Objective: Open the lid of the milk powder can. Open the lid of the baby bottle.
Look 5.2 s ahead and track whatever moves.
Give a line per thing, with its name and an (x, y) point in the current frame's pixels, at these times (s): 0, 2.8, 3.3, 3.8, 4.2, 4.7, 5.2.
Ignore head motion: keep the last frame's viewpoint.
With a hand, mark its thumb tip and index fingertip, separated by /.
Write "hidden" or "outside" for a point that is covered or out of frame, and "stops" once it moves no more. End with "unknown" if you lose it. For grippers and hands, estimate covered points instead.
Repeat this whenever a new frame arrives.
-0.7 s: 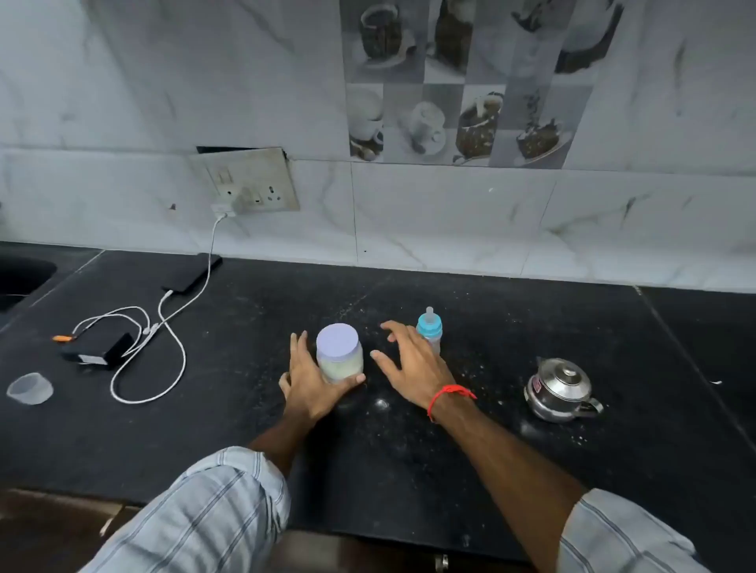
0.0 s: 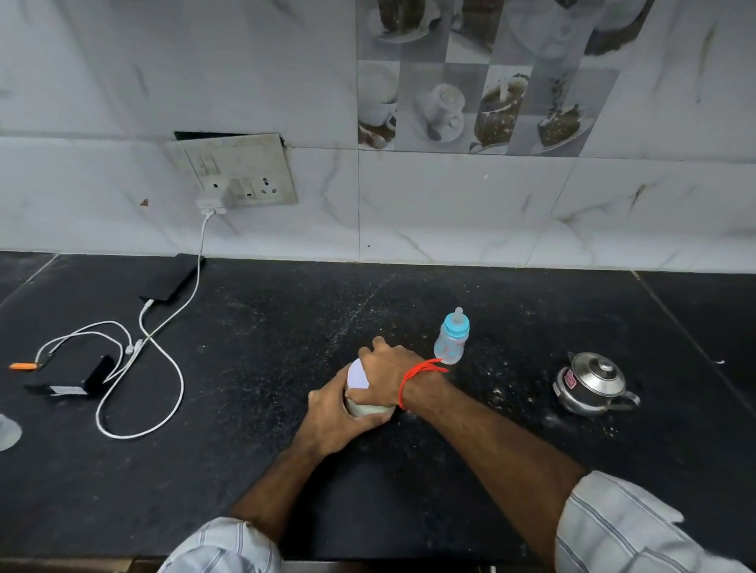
clear milk powder jar: (367, 402) (377, 409) (367, 384) stops
round lavender lid: (360, 375) hidden (415, 373) (413, 458) stops
clear printed baby bottle: (450, 345) (450, 345) (450, 345) (450, 345) (449, 346) (457, 365) (466, 371)
blue bottle cap with teat: (456, 324) (456, 324) (456, 324) (456, 324) (457, 323) (470, 339) (498, 346)
left hand: (394, 416)/(374, 366) (395, 429)/(384, 376) (386, 415)/(363, 359) (390, 415)/(348, 356) (391, 389)/(350, 340) (490, 376)/(452, 344) (493, 387)/(479, 356)

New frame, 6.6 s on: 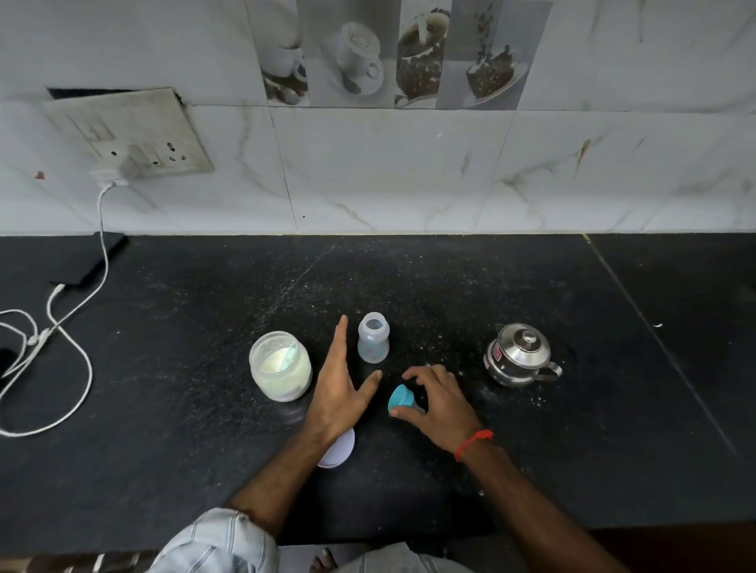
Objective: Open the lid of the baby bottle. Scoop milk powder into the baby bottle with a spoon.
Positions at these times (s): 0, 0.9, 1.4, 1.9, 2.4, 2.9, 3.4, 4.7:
clear milk powder jar: (281, 366) (281, 366) (282, 373) (322, 354) (393, 345) (403, 347) (400, 348) (408, 353)
clear printed baby bottle: (373, 338) (322, 344) (210, 382) (285, 368) (358, 337) (369, 342) (362, 346) (379, 352)
left hand: (378, 374)/(343, 318) (343, 377)/(308, 322) (229, 395)/(200, 372) (296, 386)/(285, 348) (368, 353)/(359, 321) (378, 358)/(370, 325) (373, 364)/(360, 330) (389, 372)/(377, 335)
right hand: (392, 411)/(403, 376) (311, 352)/(319, 314) (273, 346)/(264, 345) (333, 337)/(313, 322) (394, 336)/(402, 319) (408, 331)/(409, 315) (404, 342)/(408, 321) (392, 327)/(394, 327)

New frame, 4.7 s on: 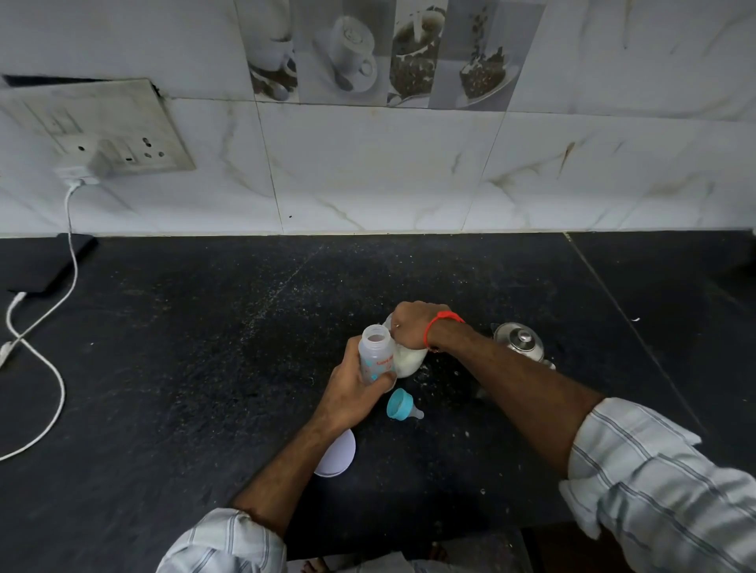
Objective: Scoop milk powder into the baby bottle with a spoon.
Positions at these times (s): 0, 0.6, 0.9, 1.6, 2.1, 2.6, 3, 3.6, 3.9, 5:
clear printed baby bottle: (377, 356) (362, 346) (363, 341) (371, 337) (380, 322) (401, 294) (409, 288) (387, 284) stops
small pale green scoop: hidden (405, 323) (412, 321) (395, 302) (403, 284) (427, 259) (433, 253) (411, 251) stops
left hand: (389, 376)/(375, 338) (377, 364)/(357, 329) (378, 357)/(357, 323) (386, 356)/(365, 322) (397, 338)/(371, 304) (420, 307)/(396, 274) (425, 301)/(402, 267) (405, 300)/(382, 266) stops
right hand: (390, 330)/(391, 330) (414, 305)/(425, 323) (426, 311)/(428, 326) (409, 282)/(412, 305) (415, 263)/(417, 284) (442, 247)/(440, 254) (450, 245)/(447, 246) (431, 248)/(428, 246) (433, 254)/(429, 248) (443, 254)/(437, 249)

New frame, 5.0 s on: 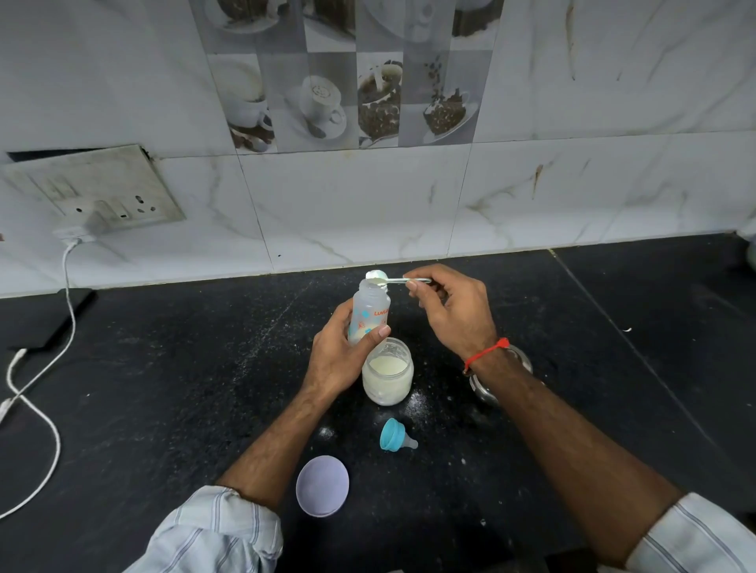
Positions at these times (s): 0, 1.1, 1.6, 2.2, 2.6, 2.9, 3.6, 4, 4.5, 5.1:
clear printed baby bottle: (369, 313) (368, 318) (368, 319) (365, 320) (360, 318) (361, 319) (369, 325) (368, 324) (346, 332) (307, 378)
small pale green scoop: (387, 280) (382, 287) (381, 287) (382, 288) (392, 292) (403, 287) (391, 293) (384, 293) (389, 302) (390, 364)
left hand: (385, 328)/(360, 296) (385, 333)/(360, 298) (385, 334)/(362, 299) (380, 338)/(357, 302) (376, 335)/(351, 302) (376, 339)/(352, 304) (385, 344)/(363, 307) (383, 341)/(363, 305) (363, 348)/(343, 316) (326, 394)/(299, 362)
right hand: (415, 283)/(409, 278) (411, 288)/(404, 283) (415, 285)/(407, 280) (411, 287)/(402, 282) (418, 290)/(411, 285) (426, 286)/(421, 282) (418, 290)/(412, 286) (416, 292)/(407, 285) (410, 304)/(419, 296) (396, 347)/(415, 328)

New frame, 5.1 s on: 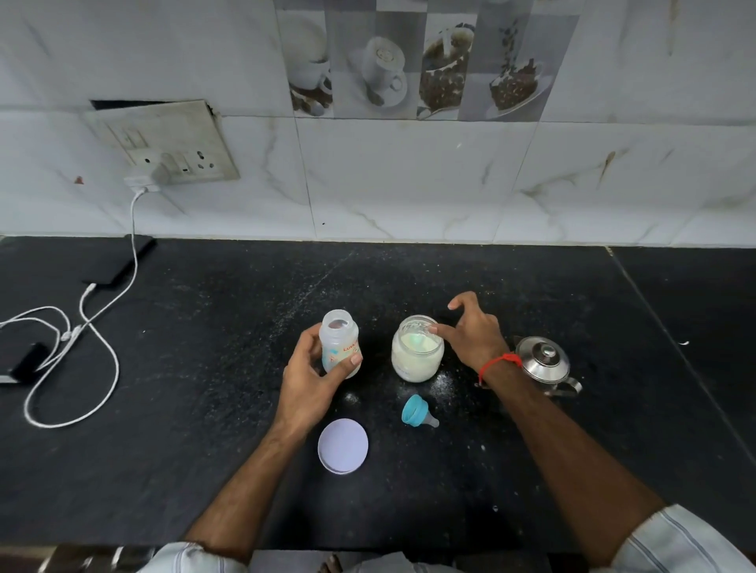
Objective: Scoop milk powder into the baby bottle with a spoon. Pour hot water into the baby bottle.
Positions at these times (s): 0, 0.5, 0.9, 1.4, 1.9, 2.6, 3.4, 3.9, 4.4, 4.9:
clear printed baby bottle: (340, 343) (383, 342) (444, 349) (483, 355) (495, 356) (502, 358) (495, 353) (490, 353) (484, 358) (484, 360)
small steel lidded pot: (540, 365) (540, 365) (540, 365) (546, 365) (622, 306) (577, 317) (569, 307) (570, 305) (569, 305) (564, 307)
left hand: (356, 361)/(333, 327) (402, 363)/(379, 323) (461, 372)/(442, 328) (499, 373)/(481, 334) (511, 378)/(497, 339) (521, 379)/(510, 334) (514, 374)/(494, 326) (506, 376)/(487, 329) (500, 381)/(484, 335) (499, 381)/(484, 337)
right hand: (430, 326)/(451, 310) (499, 305)/(503, 311) (594, 346)/(606, 362) (571, 372)/(563, 388) (651, 274)/(651, 295) (575, 290)/(595, 303) (561, 286)/(581, 296) (563, 285)/(576, 293) (560, 288)/(577, 297) (559, 292)/(574, 301)

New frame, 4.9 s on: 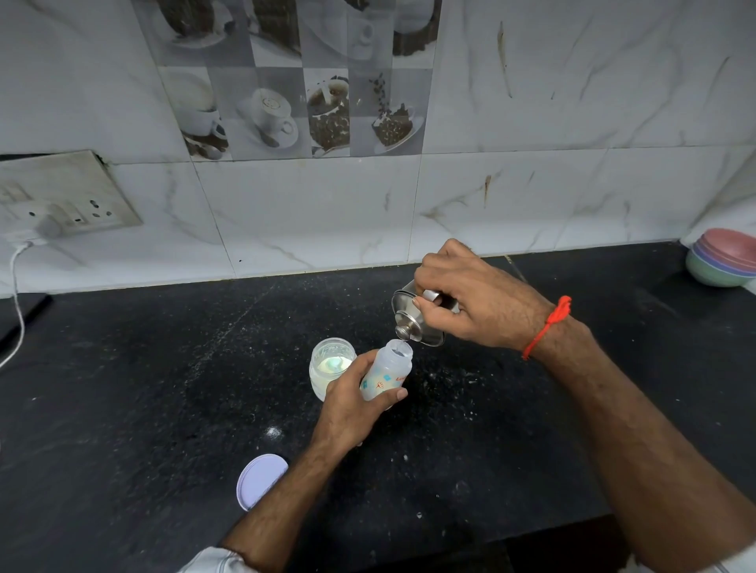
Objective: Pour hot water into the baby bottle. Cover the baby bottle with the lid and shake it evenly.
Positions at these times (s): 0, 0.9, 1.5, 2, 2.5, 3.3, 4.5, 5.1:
clear printed baby bottle: (387, 371) (389, 368) (389, 368) (386, 369) (385, 370) (383, 368) (360, 372) (312, 382)
small steel lidded pot: (423, 311) (420, 309) (415, 310) (411, 311) (407, 312) (404, 312) (437, 359) (432, 393)
left hand: (402, 388)/(385, 349) (405, 386)/(388, 347) (405, 385)/(387, 346) (400, 385)/(383, 348) (398, 388)/(383, 350) (396, 385)/(380, 347) (376, 388)/(355, 355) (333, 402)/(308, 366)
right hand: (419, 299)/(435, 305) (414, 303)/(431, 306) (406, 305)/(426, 307) (403, 309)/(424, 309) (399, 301)/(421, 304) (394, 308)/(415, 305) (460, 339)/(463, 352) (466, 381)/(469, 376)

